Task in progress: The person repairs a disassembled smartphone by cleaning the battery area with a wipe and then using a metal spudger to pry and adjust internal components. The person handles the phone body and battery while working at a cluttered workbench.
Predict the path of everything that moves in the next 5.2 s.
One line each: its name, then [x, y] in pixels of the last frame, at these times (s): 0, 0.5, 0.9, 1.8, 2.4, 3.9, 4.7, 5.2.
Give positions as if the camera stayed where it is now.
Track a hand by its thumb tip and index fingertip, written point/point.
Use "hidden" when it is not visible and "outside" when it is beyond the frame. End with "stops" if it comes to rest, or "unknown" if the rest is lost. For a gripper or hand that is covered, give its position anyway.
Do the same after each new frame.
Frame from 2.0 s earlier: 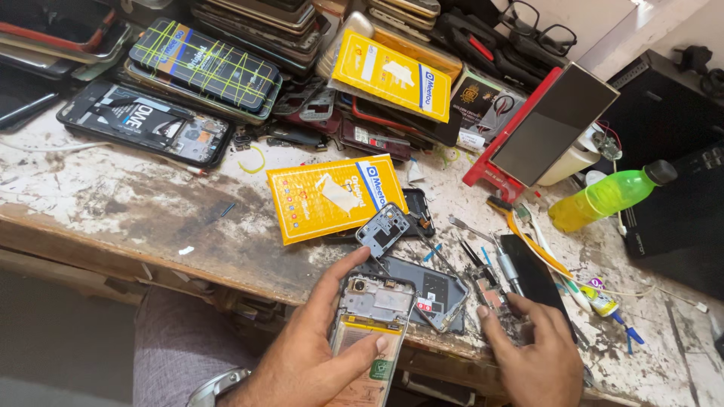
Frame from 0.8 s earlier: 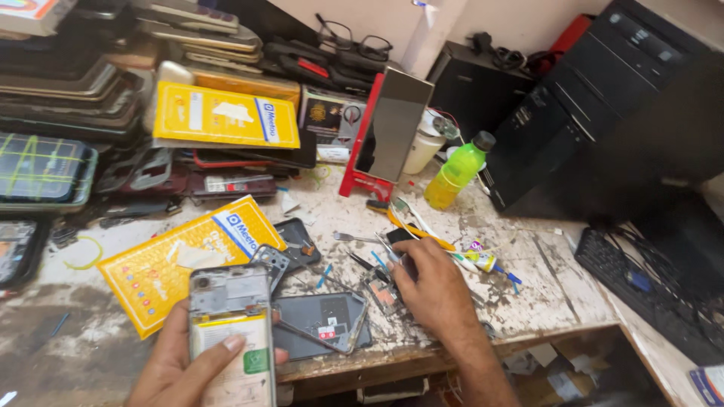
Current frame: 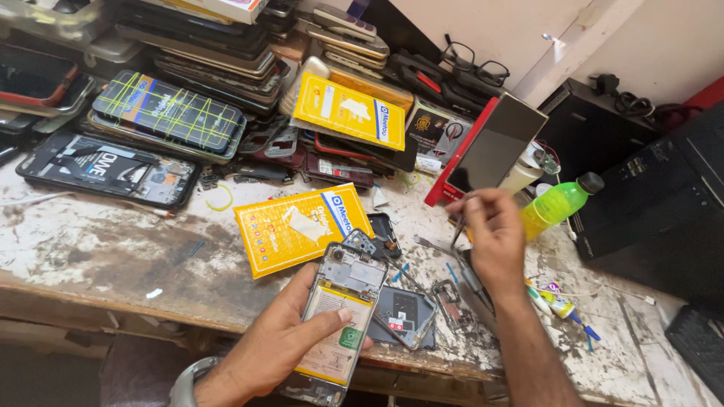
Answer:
opened smartphone with exposed battery: [336, 324] [356, 346] [356, 368] [340, 336] [345, 341] [325, 325] [316, 328] [315, 340]
black tweezers: [459, 230] [404, 287] [403, 310] [399, 365] [415, 380] hidden [353, 400] [388, 363]
left hand: [343, 316]/[351, 271] [363, 349]/[382, 310] [335, 306]/[394, 341] [320, 293]/[337, 267] [326, 300]/[341, 272] [312, 297]/[321, 277] [298, 301]/[303, 278] [295, 301]/[299, 276]
right hand: [470, 198]/[465, 196] [383, 305]/[388, 298] [387, 313]/[382, 299] [407, 376]/[405, 340] [402, 368]/[407, 356] [330, 386]/[346, 380] [332, 374]/[336, 361] [364, 379]/[369, 357]

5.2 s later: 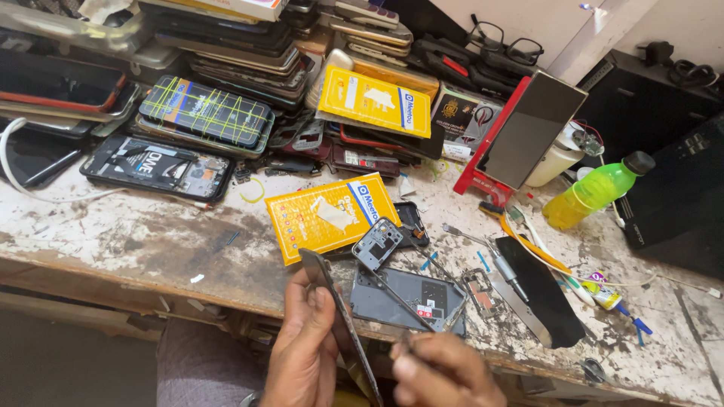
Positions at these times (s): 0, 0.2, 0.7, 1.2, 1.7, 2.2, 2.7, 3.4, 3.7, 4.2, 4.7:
opened smartphone with exposed battery: [342, 328] [346, 321] [347, 315] [360, 338] [365, 344] [356, 359] [356, 362] [346, 353] [346, 353] [358, 356] [353, 365]
black tweezers: [416, 353] [406, 355] [399, 350] [430, 345] [435, 367] [424, 365] [419, 367] [508, 303] [492, 275] [417, 374] [405, 371]
left hand: [321, 290]/[326, 266] [333, 299]/[333, 269] [348, 305]/[336, 270] [352, 309]/[355, 281] [348, 310]/[374, 293] [326, 317]/[392, 318] [327, 310]/[398, 317] [309, 294]/[404, 311] [302, 294]/[402, 308] [337, 314]/[397, 334] [341, 320]/[379, 353]
right hand: [390, 366]/[394, 345] [371, 357]/[376, 326] [382, 338]/[384, 327] [401, 319]/[405, 311] [397, 324]/[400, 323] [385, 335]/[383, 334] [384, 340]/[380, 348] [479, 268]/[485, 263] [470, 252]/[477, 246] [377, 338]/[377, 318] [372, 338]/[373, 324]

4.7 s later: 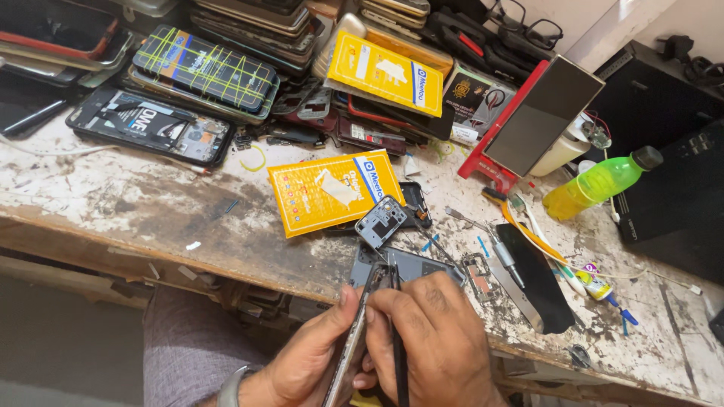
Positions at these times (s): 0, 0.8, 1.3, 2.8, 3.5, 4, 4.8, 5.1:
opened smartphone with exposed battery: [354, 337] [358, 341] [356, 329] [325, 276] [346, 274] [359, 270] [346, 267] [351, 272]
black tweezers: [398, 345] [399, 353] hidden [461, 238] stops
white and green toothbrush: [546, 246] [546, 246] [546, 246] [566, 216] [597, 163] [394, 321] [367, 322] [366, 328]
left hand: [341, 292]/[378, 326] [356, 293]/[390, 339] [342, 278]/[398, 288] [287, 257]/[363, 269] [329, 219]/[359, 209] [340, 229]/[354, 205] [327, 223]/[344, 197] [336, 220]/[353, 205]
right hand: [377, 311]/[381, 297] [378, 346]/[384, 334] [453, 323]/[457, 325] [553, 208]/[563, 207] [588, 164]/[620, 138] [387, 330]/[388, 288] [375, 302]/[377, 256] [404, 310]/[408, 267]

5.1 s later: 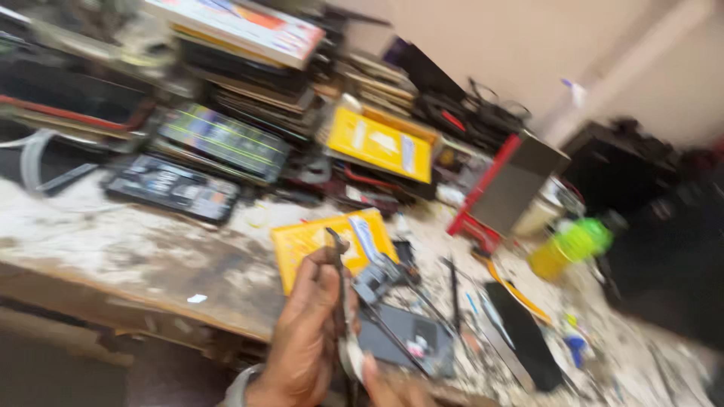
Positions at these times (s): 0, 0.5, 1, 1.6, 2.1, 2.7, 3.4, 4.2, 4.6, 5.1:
opened smartphone with exposed battery: [344, 317] [282, 305] [276, 291] [222, 296] [255, 302] [263, 305] [294, 300] [296, 311] stops
white and green toothbrush: [358, 371] [512, 289] [514, 283] [526, 306] stops
yellow Meetoo packet with white tape: [334, 249] [334, 249] [334, 249] [334, 249] [326, 231] stops
left hand: [330, 267]/[346, 251] [235, 252]/[307, 247] [209, 229]/[302, 219] [153, 240]/[251, 235] [211, 244]/[289, 246] [230, 249]/[299, 253] [259, 234]/[324, 248] [265, 246]/[322, 260] [263, 247]/[319, 261] [259, 249]/[324, 260]
right hand: [395, 353]/[398, 311] [509, 293]/[507, 272] [511, 275]/[512, 262] [403, 184]/[402, 177] [355, 229]/[359, 223] [413, 202]/[439, 181] [346, 243]/[353, 240] [344, 245]/[349, 242] [346, 233]/[348, 235] [345, 232]/[348, 233]

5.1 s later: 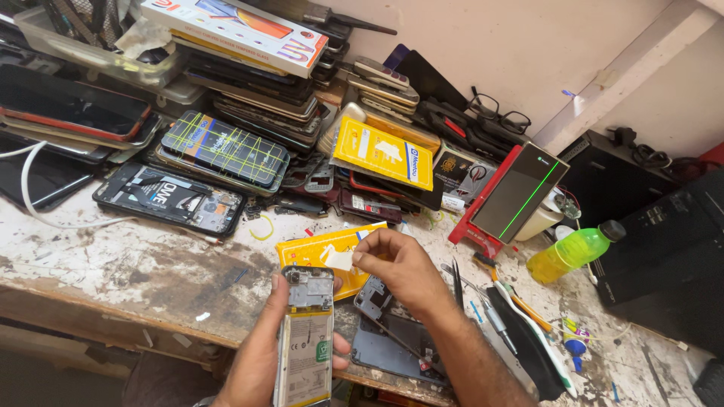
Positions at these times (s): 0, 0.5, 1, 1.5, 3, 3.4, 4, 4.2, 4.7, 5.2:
opened smartphone with exposed battery: [307, 343] [295, 328] [298, 321] [298, 320] [294, 320] [293, 329] [301, 327] [297, 326] [305, 329] [299, 333]
yellow Meetoo packet with white tape: [336, 262] [339, 265] [344, 268] [345, 270] [346, 271] [362, 277] stops
left hand: [273, 278]/[337, 288] [277, 263]/[329, 281] [284, 247]/[330, 285] [282, 244]/[331, 279] [278, 245]/[326, 282] [273, 256]/[324, 280] [281, 249]/[336, 277] [279, 250]/[330, 280] [289, 258]/[337, 288] [276, 258]/[342, 277]
right hand: [357, 259]/[360, 259] [361, 251]/[353, 242] [355, 247]/[352, 240] [346, 245]/[351, 244] [360, 252]/[361, 250] [403, 251]/[400, 249] [414, 256]/[411, 255] [402, 257]/[401, 256] [359, 276]/[357, 276] [373, 273]/[371, 270]

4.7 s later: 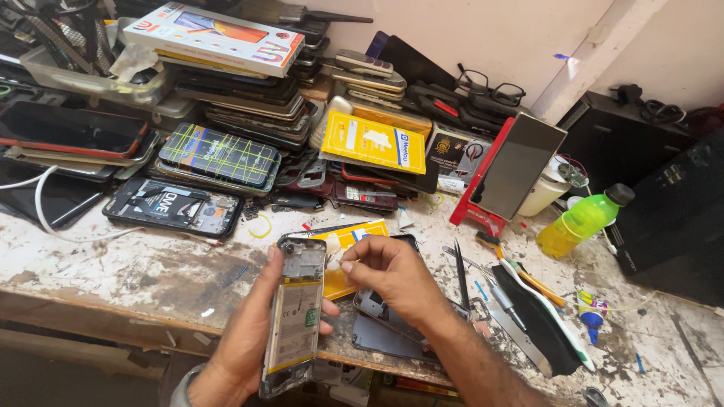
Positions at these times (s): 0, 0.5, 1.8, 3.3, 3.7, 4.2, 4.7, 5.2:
opened smartphone with exposed battery: [293, 318] [285, 321] [287, 319] [360, 396] [362, 384] [359, 377] [357, 377] [350, 373]
left hand: [269, 251]/[325, 277] [255, 252]/[326, 265] [256, 240]/[324, 260] outside/[378, 358] [375, 398]/[374, 349] [372, 388]/[377, 373] [368, 388]/[371, 375] [362, 386]/[362, 380]
right hand: [346, 264]/[345, 265] [360, 261]/[360, 258] [352, 256]/[348, 254] [425, 358]/[431, 351] [394, 384]/[404, 381] [387, 389]/[388, 386] [381, 394]/[381, 389] [379, 392]/[386, 386]

